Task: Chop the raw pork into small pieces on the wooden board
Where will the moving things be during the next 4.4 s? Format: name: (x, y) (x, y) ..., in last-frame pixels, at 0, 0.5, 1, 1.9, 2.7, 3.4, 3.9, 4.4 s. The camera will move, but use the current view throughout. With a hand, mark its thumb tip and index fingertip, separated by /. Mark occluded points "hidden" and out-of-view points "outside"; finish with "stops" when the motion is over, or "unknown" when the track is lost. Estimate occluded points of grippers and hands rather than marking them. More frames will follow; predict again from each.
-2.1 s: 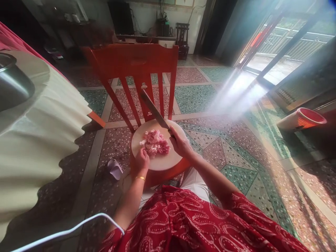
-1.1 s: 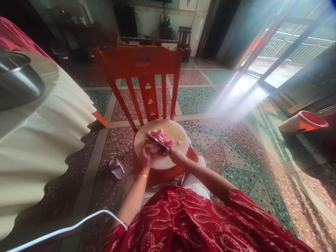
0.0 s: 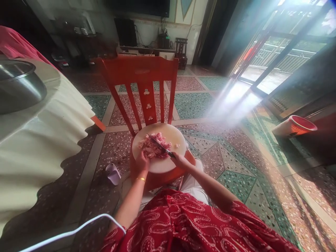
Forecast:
steel cleaver: (161, 146) (160, 146) (158, 135) (162, 118) (165, 129) (162, 120) (161, 139) (159, 133)
right hand: (172, 158)/(170, 155) (170, 157)/(168, 149) (171, 151)/(168, 143) (174, 142)/(172, 133) (173, 142)/(172, 135) (173, 141)/(171, 133) (170, 148)/(167, 141) (169, 145)/(166, 138)

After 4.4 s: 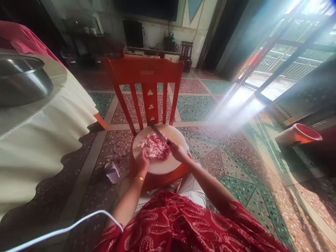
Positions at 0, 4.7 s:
steel cleaver: (160, 134) (168, 132)
right hand: (169, 146)/(167, 139) (177, 150)/(175, 143)

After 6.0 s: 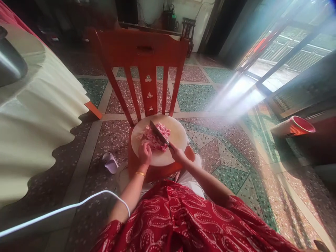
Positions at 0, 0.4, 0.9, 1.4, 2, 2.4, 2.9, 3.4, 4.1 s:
steel cleaver: (160, 134) (159, 135) (163, 133) (160, 123) (161, 136) (163, 134) (164, 131) (166, 126) (165, 133)
right hand: (171, 147)/(168, 139) (170, 148)/(168, 140) (173, 146)/(170, 139) (174, 144)/(172, 136) (172, 147)/(170, 140) (174, 145)/(171, 138) (173, 141)/(171, 135) (175, 139)/(173, 132) (174, 142)/(171, 136)

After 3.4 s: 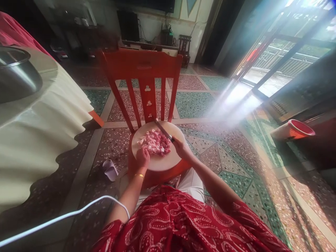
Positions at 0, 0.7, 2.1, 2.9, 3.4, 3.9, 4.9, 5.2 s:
steel cleaver: (164, 131) (163, 137) (158, 120) (156, 122) (168, 120) (167, 131) (168, 140) (165, 133)
right hand: (173, 143)/(171, 137) (172, 146)/(169, 141) (170, 140)/(168, 134) (168, 140)/(166, 134) (179, 145)/(178, 138) (177, 146)/(175, 140) (177, 149)/(175, 143) (175, 149)/(174, 142)

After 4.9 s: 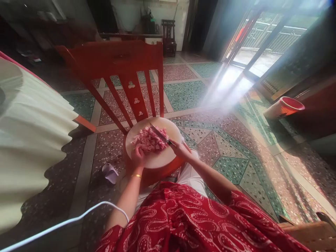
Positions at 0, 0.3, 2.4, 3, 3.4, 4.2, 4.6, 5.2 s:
steel cleaver: (160, 136) (156, 130) (148, 98) (147, 132) (142, 95) (149, 124) (148, 128) (148, 120)
right hand: (171, 144)/(168, 138) (169, 144)/(166, 137) (163, 140)/(161, 131) (161, 145)/(159, 143) (161, 135)/(160, 122) (164, 142)/(161, 133) (163, 142)/(160, 134) (162, 140)/(160, 131)

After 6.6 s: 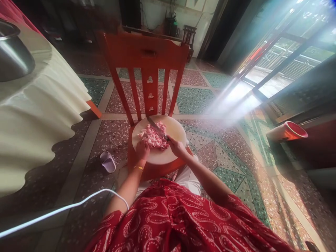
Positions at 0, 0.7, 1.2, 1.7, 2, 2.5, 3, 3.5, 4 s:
steel cleaver: (157, 129) (162, 126) (161, 127) (170, 126) (175, 126) (160, 133) (162, 94) (154, 107) (156, 115)
right hand: (169, 142)/(166, 136) (171, 134)/(169, 128) (169, 135)/(166, 131) unknown

